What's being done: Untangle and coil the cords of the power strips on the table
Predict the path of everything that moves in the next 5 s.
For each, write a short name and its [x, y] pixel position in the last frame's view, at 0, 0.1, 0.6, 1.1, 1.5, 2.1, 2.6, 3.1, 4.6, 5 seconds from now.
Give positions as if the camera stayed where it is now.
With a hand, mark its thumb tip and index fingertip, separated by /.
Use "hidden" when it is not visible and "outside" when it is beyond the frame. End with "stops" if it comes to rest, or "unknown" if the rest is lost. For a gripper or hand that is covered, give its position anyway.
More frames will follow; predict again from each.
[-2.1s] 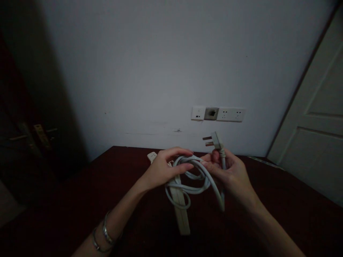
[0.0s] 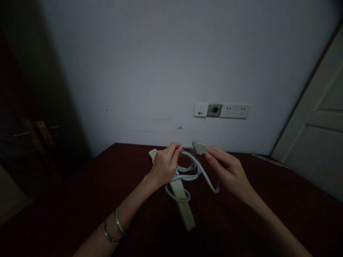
right hand: [205, 158]/[199, 159] [206, 153]/[200, 158] [199, 159]/[214, 160] [195, 163]/[198, 158] [191, 164]/[194, 161] [193, 165]/[194, 153] [190, 164]/[193, 156] [198, 160]/[202, 158] [207, 164]/[203, 162] [206, 172]/[197, 169]

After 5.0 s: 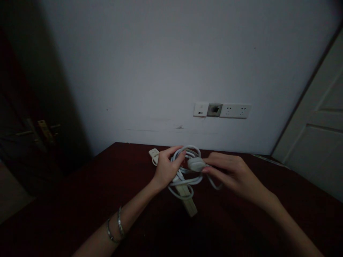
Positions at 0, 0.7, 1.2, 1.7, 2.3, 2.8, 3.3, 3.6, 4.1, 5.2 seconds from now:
left hand: [186, 152]/[186, 148] [187, 156]/[190, 150] [187, 157]/[190, 150] [195, 164]/[192, 151] [197, 168]/[195, 154] [196, 173]/[197, 150] [196, 170]/[196, 152] [196, 168]/[197, 151] [196, 164]/[195, 147] [194, 163]/[189, 162]
right hand: [205, 170]/[196, 167] [204, 166]/[198, 161] [204, 164]/[205, 160] [205, 162]/[206, 159] [203, 167]/[205, 160] [203, 168]/[209, 167] [207, 167]/[208, 169] [211, 166]/[209, 170] [210, 166]/[205, 165] [207, 163]/[208, 161]

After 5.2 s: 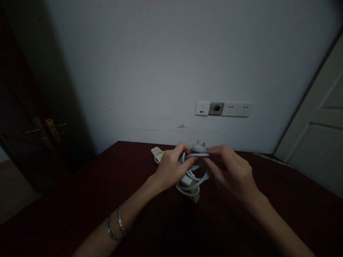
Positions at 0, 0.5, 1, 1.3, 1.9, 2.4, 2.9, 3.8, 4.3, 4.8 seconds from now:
white and blue power strip with thick cord: [188, 183] [190, 184] [191, 183] [191, 181] [189, 180] [178, 184] [171, 192] [174, 200] [174, 196] [177, 192]
left hand: [195, 159]/[190, 158] [195, 157]/[195, 157] [195, 157]/[195, 157] [196, 164]/[200, 166] [192, 166]/[200, 165] [197, 166]/[201, 166] [197, 164]/[200, 162] [199, 163]/[195, 159] [196, 161]/[193, 154] [202, 153]/[205, 151]
right hand: [208, 159]/[208, 156] [207, 156]/[217, 157] [208, 156]/[215, 154] [215, 160]/[218, 157] [219, 147]/[229, 144] [241, 136]/[251, 141] [244, 136]/[253, 141] [248, 135]/[259, 138] [243, 135]/[252, 141] [219, 127]/[223, 128]

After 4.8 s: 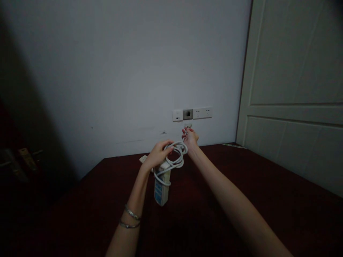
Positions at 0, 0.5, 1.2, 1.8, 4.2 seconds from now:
white and blue power strip with thick cord: [162, 183] [165, 186] [161, 191] [150, 178] [139, 166]
left hand: [174, 148]/[176, 146] [173, 147]/[176, 144] [169, 147]/[171, 147] [155, 138]/[156, 138] [143, 139]/[148, 138]
right hand: [187, 128]/[189, 129] [184, 121]/[185, 122] [190, 112]/[192, 111] [181, 121]/[180, 124] [232, 128]/[233, 126]

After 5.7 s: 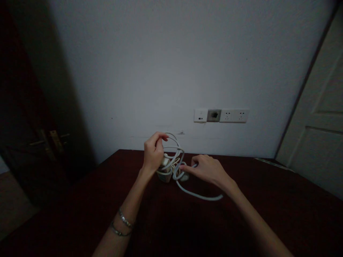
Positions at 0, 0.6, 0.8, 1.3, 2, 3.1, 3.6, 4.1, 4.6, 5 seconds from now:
white and blue power strip with thick cord: [165, 171] [155, 183] [148, 189] [148, 190] [148, 191] [147, 189] [145, 187] stops
left hand: [161, 139]/[168, 139] [166, 146]/[174, 150] [170, 154]/[178, 160] [172, 176]/[177, 180] [188, 184]/[187, 175] [195, 177]/[201, 181] [190, 168]/[196, 159] [189, 166]/[189, 169] [191, 160]/[190, 165] [193, 162]/[192, 165]
right hand: [182, 167]/[193, 170] [203, 163]/[210, 166] [210, 162]/[219, 165] [214, 158]/[224, 162] [233, 135]/[243, 143] [259, 135]/[266, 141] [215, 156]/[218, 159] [219, 153]/[222, 156] [206, 161]/[207, 162] [199, 165]/[200, 167]

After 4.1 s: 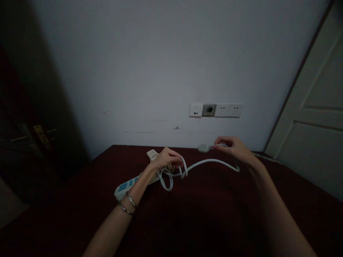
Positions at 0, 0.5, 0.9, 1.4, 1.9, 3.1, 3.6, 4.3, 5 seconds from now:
left hand: [183, 161]/[183, 163] [185, 154]/[184, 159] [187, 157]/[186, 159] [184, 155]/[185, 157] [173, 143]/[184, 153] [189, 158]/[185, 156] [179, 153]/[175, 154] [182, 154]/[177, 142] [188, 157]/[190, 164]
right hand: [212, 147]/[216, 150] [199, 155]/[201, 156] [193, 159]/[194, 161] [185, 152]/[188, 162] [187, 151]/[186, 152] [188, 158]/[189, 155] [190, 162]/[188, 158] [187, 164]/[182, 168] [192, 147]/[196, 153]

